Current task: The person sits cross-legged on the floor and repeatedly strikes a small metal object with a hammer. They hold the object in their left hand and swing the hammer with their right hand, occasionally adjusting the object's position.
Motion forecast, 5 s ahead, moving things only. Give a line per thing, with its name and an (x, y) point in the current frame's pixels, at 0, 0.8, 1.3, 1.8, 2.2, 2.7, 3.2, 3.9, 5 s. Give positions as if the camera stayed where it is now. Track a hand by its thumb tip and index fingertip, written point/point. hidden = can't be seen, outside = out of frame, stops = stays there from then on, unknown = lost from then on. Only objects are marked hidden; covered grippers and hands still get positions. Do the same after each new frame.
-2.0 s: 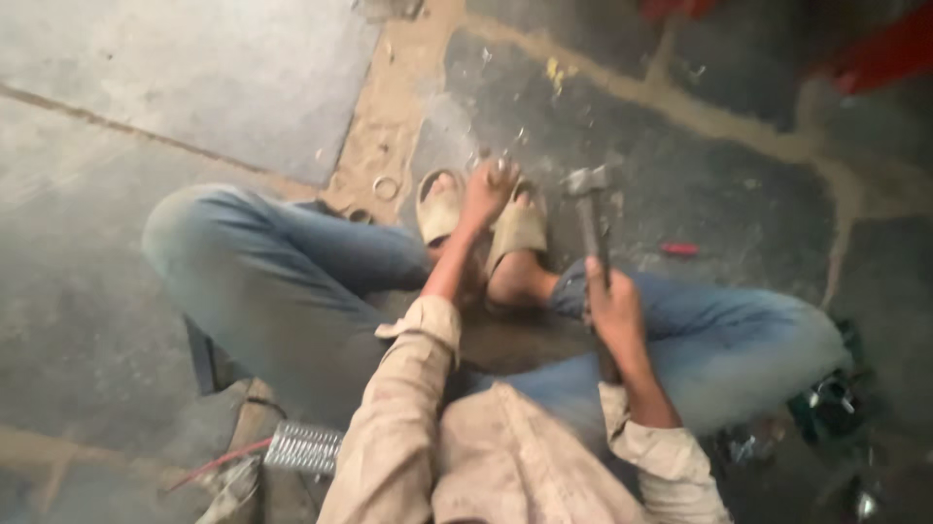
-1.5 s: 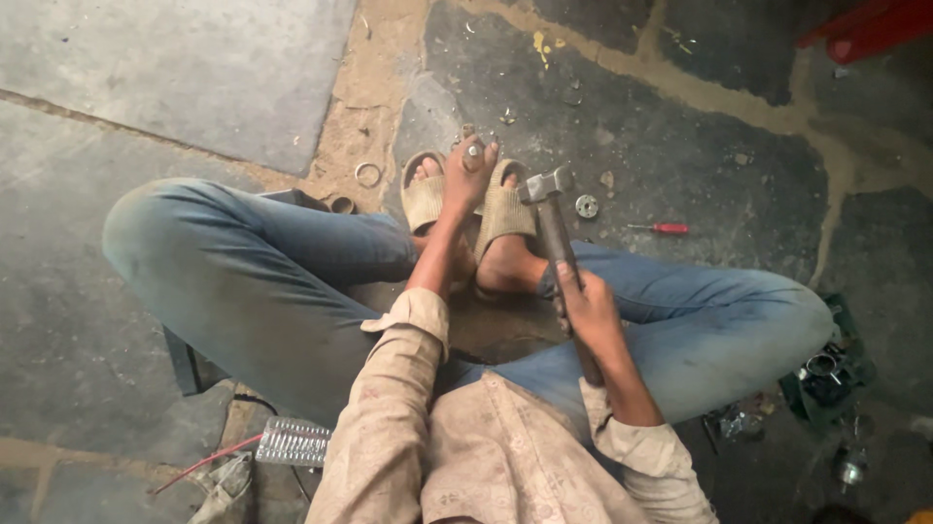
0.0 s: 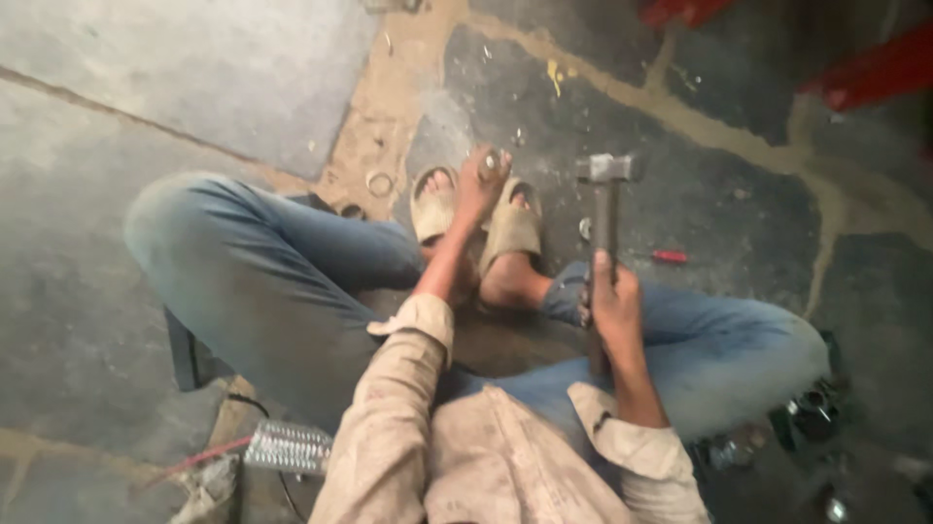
steel hammer with dark wooden handle: (605, 237) (617, 215) (594, 240) (565, 247) (886, 298) (581, 252) (559, 261) (588, 264) (586, 265)
screwdriver with amber handle: (488, 164) (511, 182) (503, 170) (496, 171) (522, 182) (482, 160) (488, 167) (514, 184) (512, 246)
left hand: (508, 157)/(496, 164) (530, 172)/(517, 165) (526, 161)/(509, 148) (516, 164)/(504, 171) (535, 175)/(520, 173) (502, 150)/(490, 163) (508, 161)/(497, 167) (532, 183)/(521, 168) (535, 264)/(541, 257)
right hand: (609, 261)/(596, 290) (619, 253)/(601, 269) (592, 264)/(579, 292) (572, 273)/(563, 297) (795, 297)/(735, 276) (592, 268)/(574, 297) (569, 270)/(553, 298) (593, 269)/(571, 301) (595, 275)/(571, 300)

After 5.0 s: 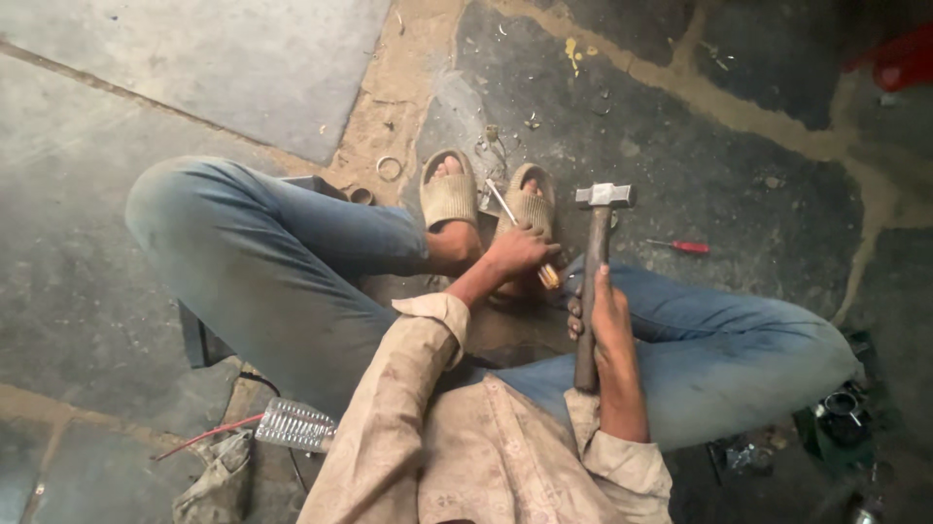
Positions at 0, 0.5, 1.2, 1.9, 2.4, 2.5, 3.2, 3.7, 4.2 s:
steel hammer with dark wooden handle: (598, 256) (595, 258) (593, 257) (578, 259) (574, 259) (573, 259) (584, 235) (597, 223) (562, 245)
screwdriver with amber handle: (523, 234) (530, 234) (531, 222) (482, 165) (493, 166) (494, 162) (508, 161) (525, 157) (497, 147)
left hand: (546, 254)/(554, 247) (542, 249)/(561, 230) (545, 229)/(561, 216) (515, 158)/(509, 158) (522, 160)/(515, 158) (522, 157)/(516, 152) (531, 155)/(525, 147) (534, 158)/(534, 142) (523, 144)/(518, 140)
right hand: (606, 267)/(580, 293) (605, 267)/(579, 292) (605, 267)/(578, 293) (592, 266)/(567, 292) (587, 269)/(564, 294) (587, 269)/(565, 294) (579, 255)/(573, 279) (580, 236)/(594, 262) (568, 261)/(557, 288)

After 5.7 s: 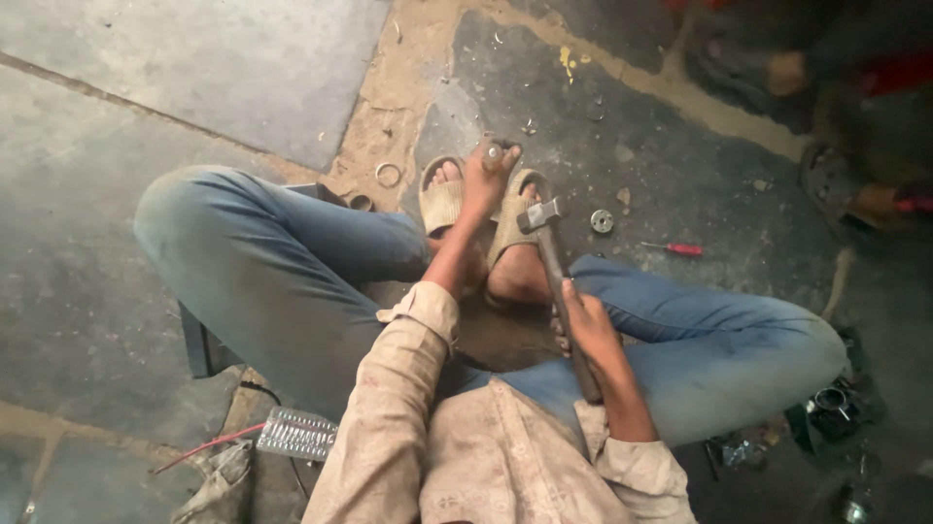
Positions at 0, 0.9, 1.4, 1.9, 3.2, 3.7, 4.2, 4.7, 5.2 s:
steel hammer with dark wooden handle: (554, 272) (580, 243) (597, 238) (567, 261) (755, 228) (610, 228) (582, 242) (831, 214) (696, 216)
screwdriver with amber handle: (493, 156) (512, 167) (504, 163) (495, 154) (530, 179) (523, 166) (532, 185) (497, 153) (501, 159)
left hand: (518, 150)/(512, 146) (533, 158)/(528, 162) (521, 159)/(514, 153) (520, 150)/(512, 145) (548, 170)/(545, 162) (541, 166)/(540, 159) (541, 179)/(540, 166) (522, 147)/(515, 143) (527, 154)/(524, 151)
right hand: (569, 283)/(557, 312) (591, 265)/(582, 288) (584, 254)/(578, 284) (584, 274)/(564, 302) (725, 243)/(684, 271) (616, 255)/(598, 282) (579, 268)/(582, 296) (795, 287)/(713, 282) (699, 266)/(655, 288)

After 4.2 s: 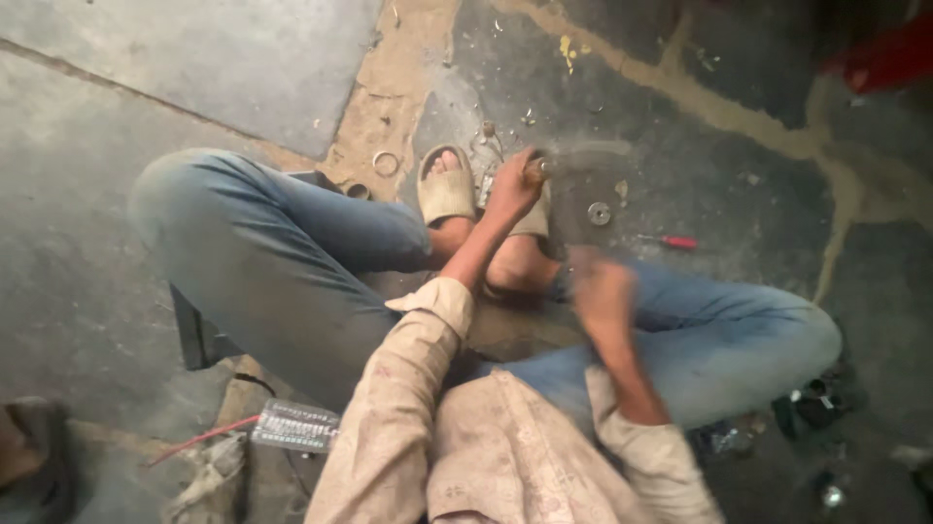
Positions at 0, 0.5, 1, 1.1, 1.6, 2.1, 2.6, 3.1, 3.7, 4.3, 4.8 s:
steel hammer with dark wooden handle: (583, 230) (840, 199) (700, 203) (692, 205) (660, 214) (917, 341) (634, 214) (588, 246) (759, 216) (606, 235) (684, 248)
screwdriver with amber handle: (529, 173) (494, 141) (498, 147) (499, 149) (502, 152) (531, 164) (505, 141) (500, 147) (537, 173) (512, 144) (535, 164)
left hand: (538, 167)/(537, 154) (520, 135)/(512, 130) (525, 142)/(521, 139) (526, 142)/(522, 139) (529, 146)/(525, 143) (547, 159)/(544, 151) (530, 139)/(526, 129) (531, 144)/(528, 136) (552, 166)/(555, 157) (539, 146)/(534, 138) (548, 161)/(547, 147)
right hand: (581, 256)/(582, 284) (804, 272)/(719, 269) (705, 252)/(659, 275) (698, 253)/(652, 277) (673, 258)/(635, 279) (858, 349)/(808, 280) (646, 242)/(619, 270) (603, 264)/(582, 293) (710, 264)/(698, 263) (617, 255)/(596, 285) (691, 257)/(667, 270)

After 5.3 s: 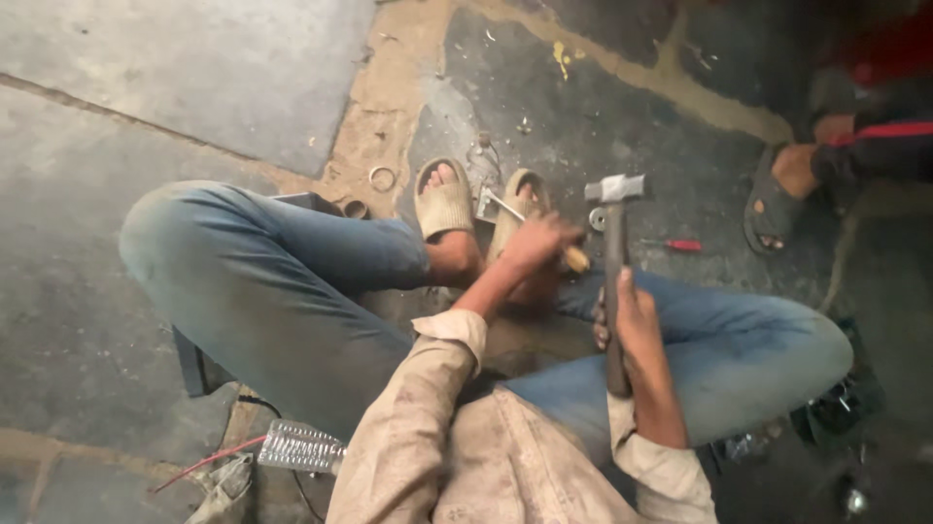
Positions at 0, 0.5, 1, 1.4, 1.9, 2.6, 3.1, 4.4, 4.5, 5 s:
steel hammer with dark wooden handle: (617, 258) (618, 262) (591, 266) (589, 261) (599, 239) (639, 249) (606, 264) (790, 280) (912, 352) (614, 253)
screwdriver with amber handle: (539, 233) (535, 209) (486, 161) (493, 172) (524, 182) (527, 192) (536, 216) (522, 190) (526, 193) (536, 209)
left hand: (564, 242)/(576, 231) (555, 208)/(563, 190) (515, 159)/(507, 167) (517, 166)/(507, 179) (541, 179)/(532, 175) (553, 188)/(541, 180) (566, 216)/(557, 196) (543, 190)/(540, 175) (546, 188)/(542, 173) (567, 214)/(561, 196)
right hand: (631, 271)/(606, 301) (631, 274)/(603, 303) (608, 278)/(584, 307) (604, 276)/(582, 306) (616, 262)/(603, 286) (651, 268)/(621, 292) (621, 274)/(595, 301) (778, 286)/(735, 290) (852, 339)/(779, 312) (633, 278)/(610, 307)

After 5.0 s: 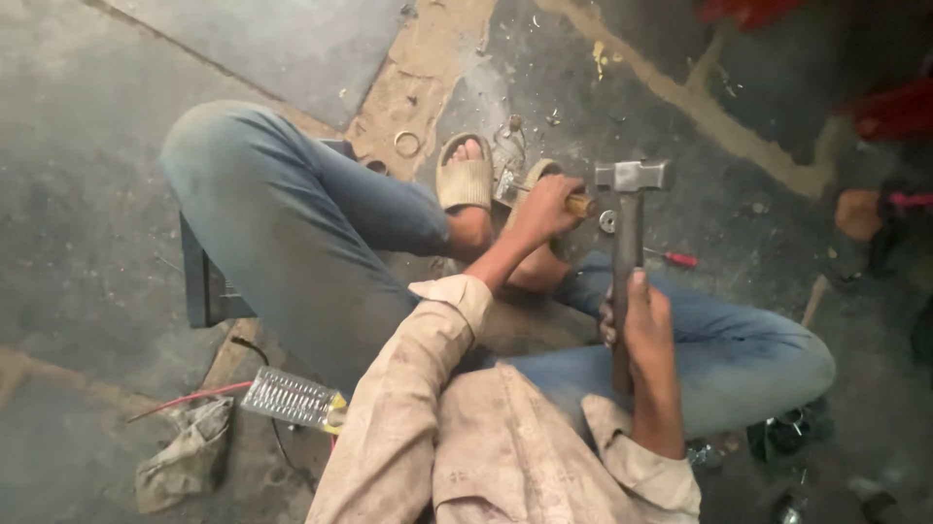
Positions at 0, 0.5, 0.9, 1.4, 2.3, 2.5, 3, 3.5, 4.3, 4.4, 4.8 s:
steel hammer with dark wooden handle: (628, 250) (620, 273) (619, 272) (620, 273) (842, 353) (645, 245) (620, 274) (609, 274) stops
left hand: (583, 208)/(580, 190) (582, 210)/(581, 190) (580, 205)/(577, 183) (579, 208)/(576, 187) (568, 190)/(568, 176) (574, 197)/(569, 187) (579, 221)/(577, 201) (574, 206)/(569, 189) (570, 204)/(565, 185) stops
right hand: (643, 276)/(615, 301) (637, 287)/(606, 311) (634, 285)/(605, 311) (635, 286)/(605, 312) (697, 292)/(667, 302) (634, 268)/(617, 294) (627, 289)/(600, 314) stops

